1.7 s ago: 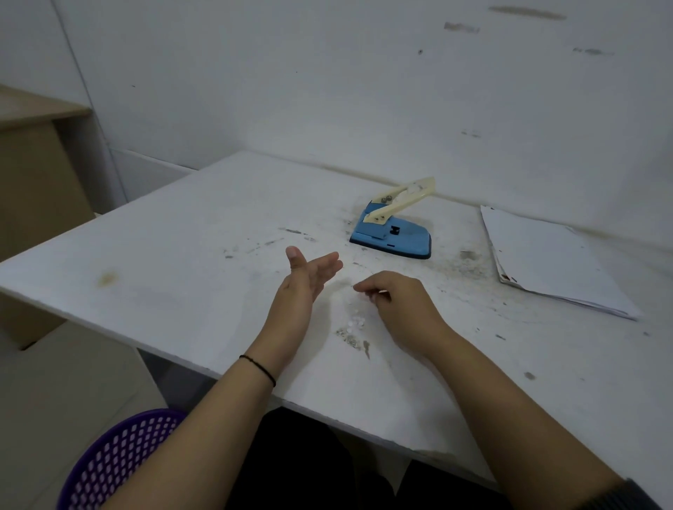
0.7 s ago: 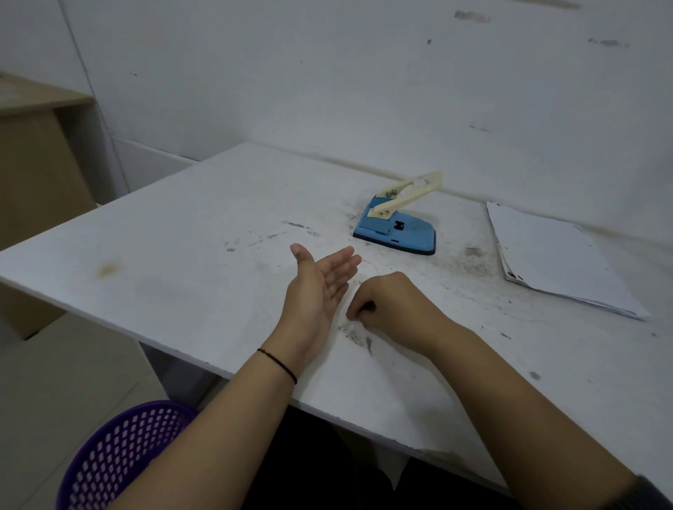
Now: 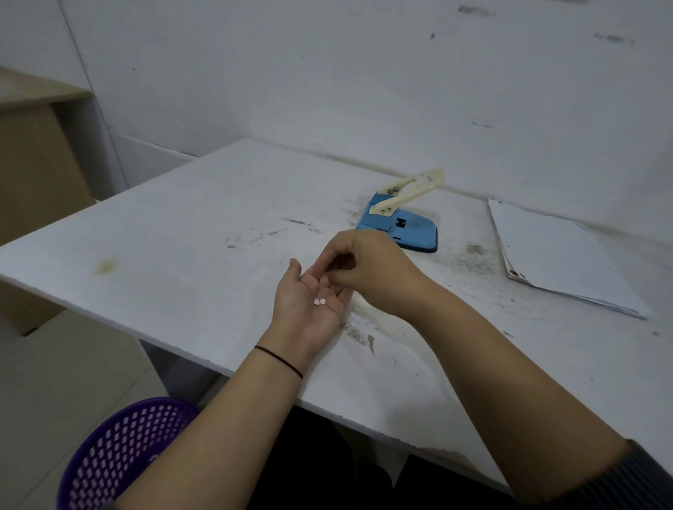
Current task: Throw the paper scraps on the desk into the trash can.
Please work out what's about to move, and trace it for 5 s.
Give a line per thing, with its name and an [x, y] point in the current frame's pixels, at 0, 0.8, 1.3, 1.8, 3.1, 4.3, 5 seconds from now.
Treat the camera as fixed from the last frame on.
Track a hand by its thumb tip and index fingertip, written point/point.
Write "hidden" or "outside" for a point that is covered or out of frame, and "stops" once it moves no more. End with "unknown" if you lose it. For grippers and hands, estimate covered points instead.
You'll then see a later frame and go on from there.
left hand: [296, 259]/[345, 255] [292, 257]/[337, 250] [291, 253]/[341, 251] [295, 256]/[354, 255] [296, 261]/[341, 255] [336, 264]/[362, 259] [331, 260]/[361, 255]
right hand: [331, 276]/[312, 273] [352, 316]/[339, 319] [360, 300]/[346, 300] [333, 281]/[312, 277] [337, 424]/[330, 412] [350, 268]/[334, 263] [369, 323]/[353, 322]

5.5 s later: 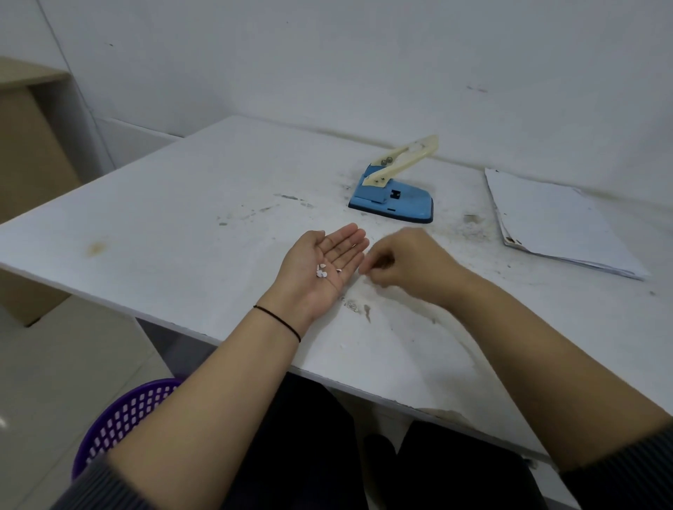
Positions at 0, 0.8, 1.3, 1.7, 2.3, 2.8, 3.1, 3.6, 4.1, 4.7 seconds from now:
small white paper scraps: [322, 271] [325, 276] [327, 276] [319, 271] [321, 281] [321, 271] [332, 247] [336, 253] [316, 248] [312, 251]
left hand: [329, 237]/[360, 230] [333, 245]/[359, 238] [338, 244]/[365, 236] [326, 240]/[358, 232] [332, 248]/[364, 242] [331, 240]/[362, 233] [337, 216]/[366, 211] [343, 224]/[372, 217] [323, 220]/[351, 211] [318, 221]/[349, 212]
right hand: [372, 274]/[358, 275] [350, 255]/[333, 247] [361, 250]/[336, 239] [350, 314]/[336, 311] [340, 339]/[337, 344] [365, 233]/[363, 240] [349, 214]/[348, 219] [348, 226]/[342, 226] [390, 227]/[382, 218] [362, 305]/[350, 302]

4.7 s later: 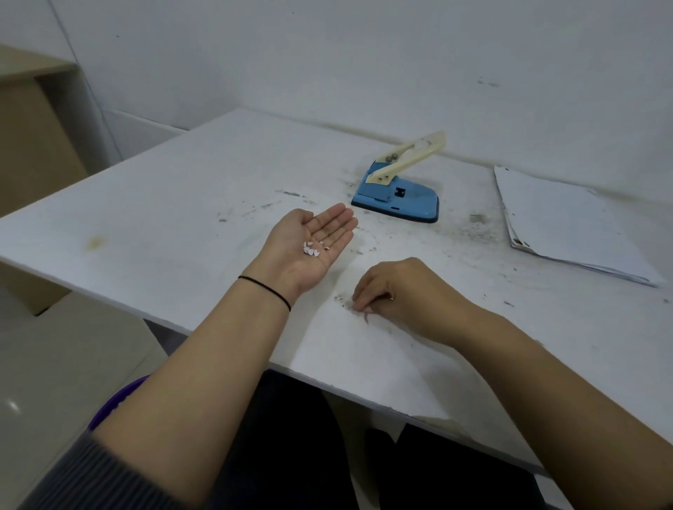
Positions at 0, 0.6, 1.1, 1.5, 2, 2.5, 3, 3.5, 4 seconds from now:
small white paper scraps: [311, 250] [319, 259] [157, 319] outside [31, 459] [110, 463] [133, 452] [141, 448] [148, 447]
left hand: [318, 219]/[349, 210] [328, 229]/[348, 215] [149, 268]/[193, 249] outside/[11, 342] [21, 421]/[58, 391] [101, 440]/[127, 420] [95, 447]/[136, 436] [101, 440]/[139, 436] [102, 456]/[143, 453]
right hand: [360, 307]/[348, 303] [327, 231]/[312, 229] [209, 238]/[157, 247] [0, 364]/outside [67, 410]/[41, 411] [128, 433]/[117, 430] [148, 430]/[143, 428] [152, 432]/[149, 424] [153, 434]/[136, 441]

